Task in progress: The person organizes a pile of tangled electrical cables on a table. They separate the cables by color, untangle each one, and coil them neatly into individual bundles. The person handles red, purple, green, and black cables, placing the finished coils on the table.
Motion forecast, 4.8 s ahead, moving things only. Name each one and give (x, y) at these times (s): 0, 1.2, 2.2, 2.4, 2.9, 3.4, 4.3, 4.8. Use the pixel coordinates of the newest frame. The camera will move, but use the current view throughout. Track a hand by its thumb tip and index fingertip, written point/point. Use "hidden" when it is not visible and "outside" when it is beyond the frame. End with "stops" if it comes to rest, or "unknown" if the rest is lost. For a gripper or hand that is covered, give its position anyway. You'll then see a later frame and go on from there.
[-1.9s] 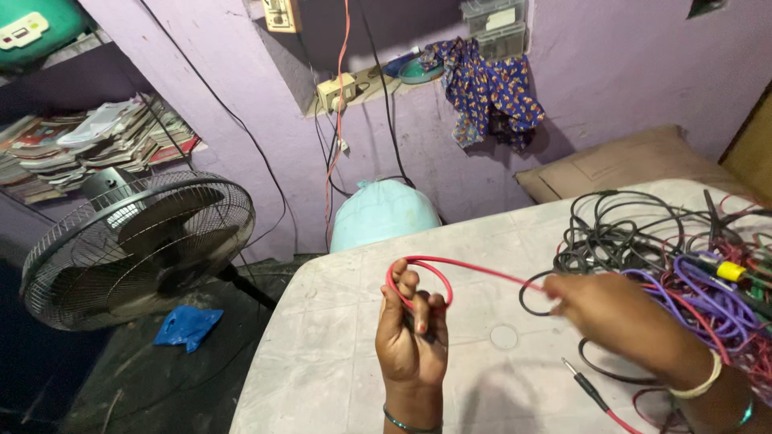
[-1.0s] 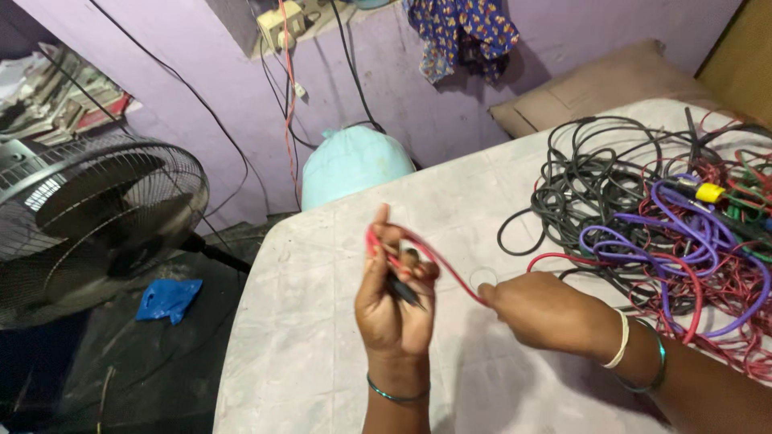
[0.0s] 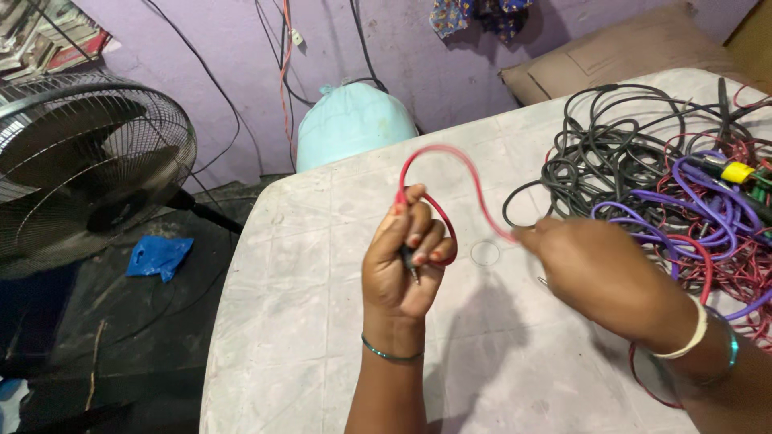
thick red audio cable: (444, 193) (370, 201) (521, 279) (532, 349) (383, 216) (502, 258) (453, 241) (507, 298)
left hand: (399, 211)/(417, 193) (279, 243)/(304, 225) (514, 362)/(527, 315) outside/(521, 413) (410, 205)/(390, 170) (520, 282)/(554, 287) (498, 263)/(494, 274) (512, 370)/(532, 370)
right hand: (548, 258)/(513, 234) (538, 212)/(531, 203) (730, 139)/(692, 152) (645, 115)/(630, 124) (512, 315)/(506, 305) (529, 245)/(523, 227) (528, 325)/(492, 301) (541, 222)/(529, 204)

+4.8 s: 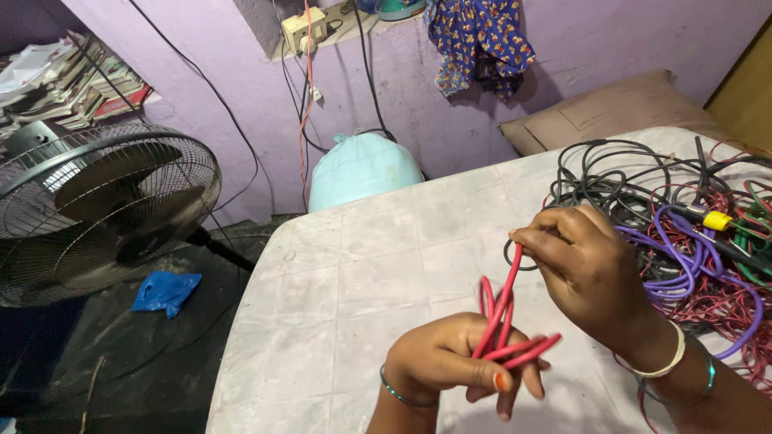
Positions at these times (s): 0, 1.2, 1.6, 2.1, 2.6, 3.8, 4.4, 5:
thick red audio cable: (502, 319) (486, 287) (491, 284) (460, 268) (419, 255) (504, 309) (496, 281) (474, 280)
left hand: (507, 384)/(526, 387) (485, 260)/(473, 258) (487, 258)/(486, 260) (448, 241)/(455, 245) (406, 231)/(408, 235) (495, 277)/(501, 272) (486, 255)/(480, 254) (462, 249)/(462, 244)
right hand: (529, 252)/(517, 236) (512, 258)/(495, 268) (539, 243)/(502, 246) (526, 326)/(486, 303) (547, 368)/(528, 367) (563, 230)/(546, 214) (509, 279)/(500, 244) (518, 306)/(482, 270)

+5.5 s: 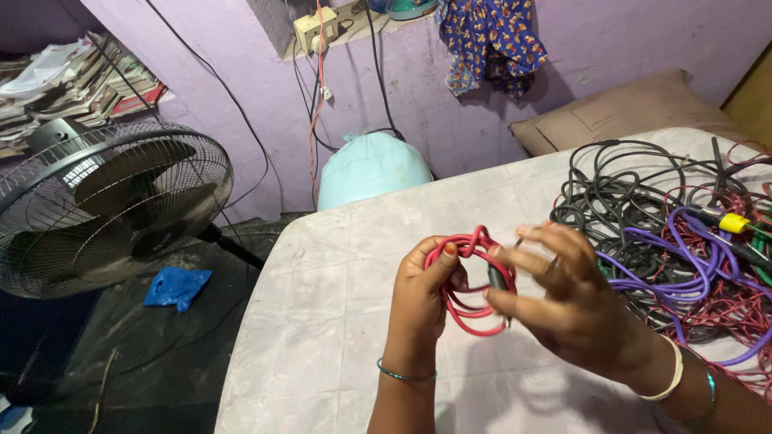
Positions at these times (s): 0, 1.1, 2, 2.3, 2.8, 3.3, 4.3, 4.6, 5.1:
thick red audio cable: (472, 277) (293, 317) (304, 317) stops
purple audio cable: (682, 263) (682, 263) (715, 251) (673, 220) (589, 223) (514, 245) (550, 310) (596, 296) (534, 221)
left hand: (452, 246)/(461, 249) (282, 312)/(262, 331) (571, 302)/(549, 267) (579, 298)/(567, 253) (474, 253)/(476, 244) (403, 238)/(418, 236) (542, 314)/(497, 287) (589, 333)/(554, 292) (281, 278)/(279, 280)
right hand: (508, 305)/(496, 295) (554, 300)/(523, 270) (570, 273)/(562, 267) (564, 259)/(553, 246) (511, 344)/(476, 296) (544, 261)/(533, 247) (557, 242)/(561, 232) (555, 281)/(547, 255) (599, 202)/(608, 196)

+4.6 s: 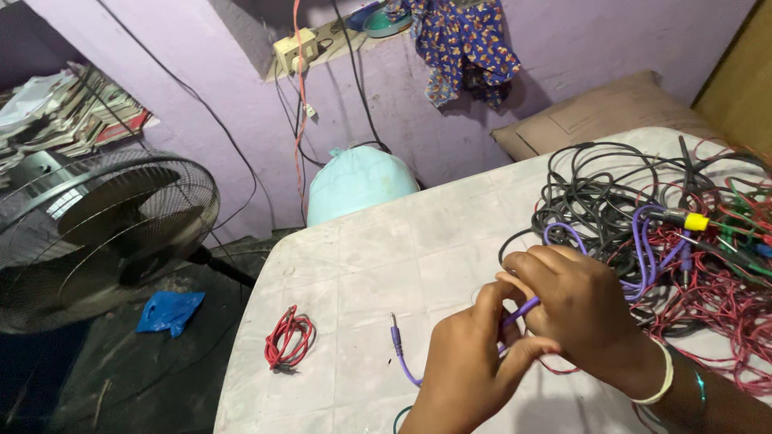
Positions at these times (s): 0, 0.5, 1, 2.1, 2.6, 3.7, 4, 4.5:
purple audio cable: (521, 311) (451, 249) (498, 293) (544, 342) (520, 346) (389, 335) (408, 311) (457, 306)
left hand: (551, 341)/(518, 302) (253, 305)/(252, 306) (502, 301)/(496, 288) (514, 351)/(492, 274) (519, 311)/(522, 287) (487, 302)/(480, 278) (354, 275)/(363, 274) (500, 314)/(500, 303)
right hand: (520, 291)/(511, 266) (557, 212)/(566, 206) (501, 299)/(510, 278) (520, 274)/(510, 256) (514, 287)/(502, 272) (492, 301)/(492, 283) (504, 311)/(501, 301) (496, 313)/(484, 247)

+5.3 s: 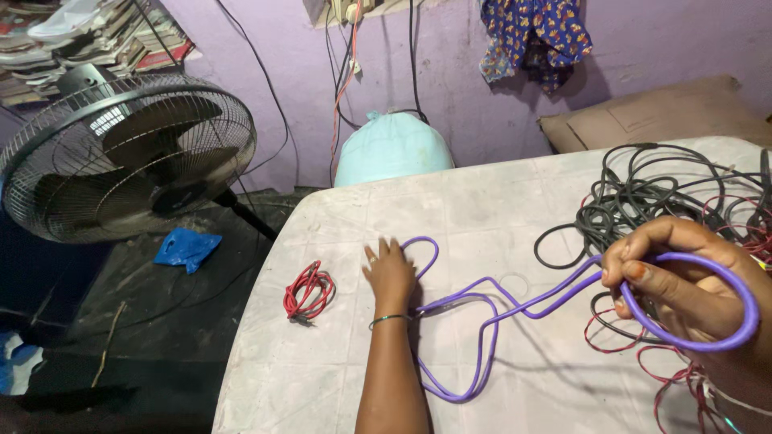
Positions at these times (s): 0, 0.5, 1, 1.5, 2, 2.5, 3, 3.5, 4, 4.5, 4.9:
purple audio cable: (531, 307) (522, 291) (529, 289) (508, 280) (556, 309) (527, 305) (530, 277) (525, 310) (522, 265) (530, 261) (386, 225)
left hand: (412, 259)/(396, 236) (425, 275)/(426, 273) (490, 267)/(498, 277) (412, 224)/(426, 206) (539, 286)/(557, 306) (442, 270)/(480, 252) (507, 247)/(507, 231) (515, 302)/(519, 304) (504, 253)/(510, 252) (502, 256)/(513, 257) (295, 253)/(301, 230)
right hand: (629, 269)/(625, 258) (639, 240)/(638, 225) (570, 278)/(578, 203) (488, 314)/(483, 291) (569, 285)/(573, 266) (515, 284)/(504, 294) (546, 279)/(524, 251) (518, 285)/(522, 282) (542, 237)/(532, 244) (532, 223)/(526, 217) (531, 243)/(529, 242)

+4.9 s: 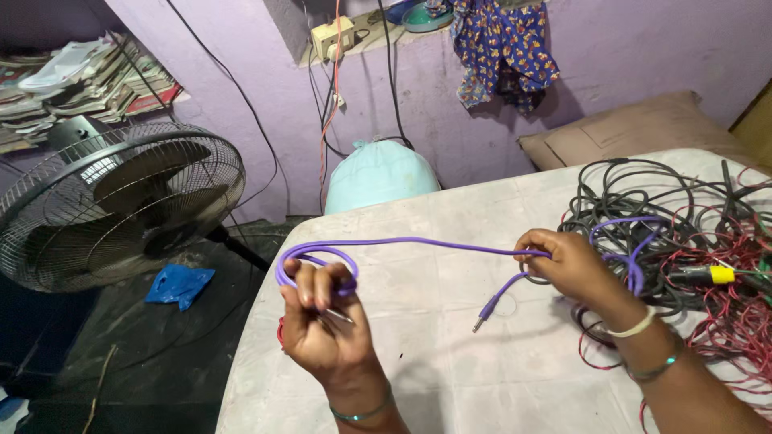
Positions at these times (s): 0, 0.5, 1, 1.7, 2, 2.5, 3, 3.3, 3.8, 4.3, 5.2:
purple audio cable: (374, 251) (433, 236) (374, 269) (499, 293) (523, 304) (385, 274) (353, 272) (427, 250) (505, 306) (350, 273) (396, 283)
left hand: (286, 284)/(291, 262) (402, 261)/(412, 249) (325, 266)/(327, 239) (497, 283)/(507, 267) (533, 336)/(537, 312) (324, 265)/(345, 272) (328, 277)/(324, 253) (452, 260)/(438, 237) (526, 345)/(512, 307) (298, 277)/(319, 287) (379, 267)/(376, 260)
right hand: (516, 261)/(515, 260) (512, 283)/(513, 273) (500, 354)/(498, 351) (558, 356)/(536, 339) (561, 255)/(553, 249) (476, 306)/(477, 305) (502, 258)/(503, 252) (484, 342)/(485, 336) (514, 304)/(531, 280) (551, 283)/(542, 265) (499, 381)/(486, 372)

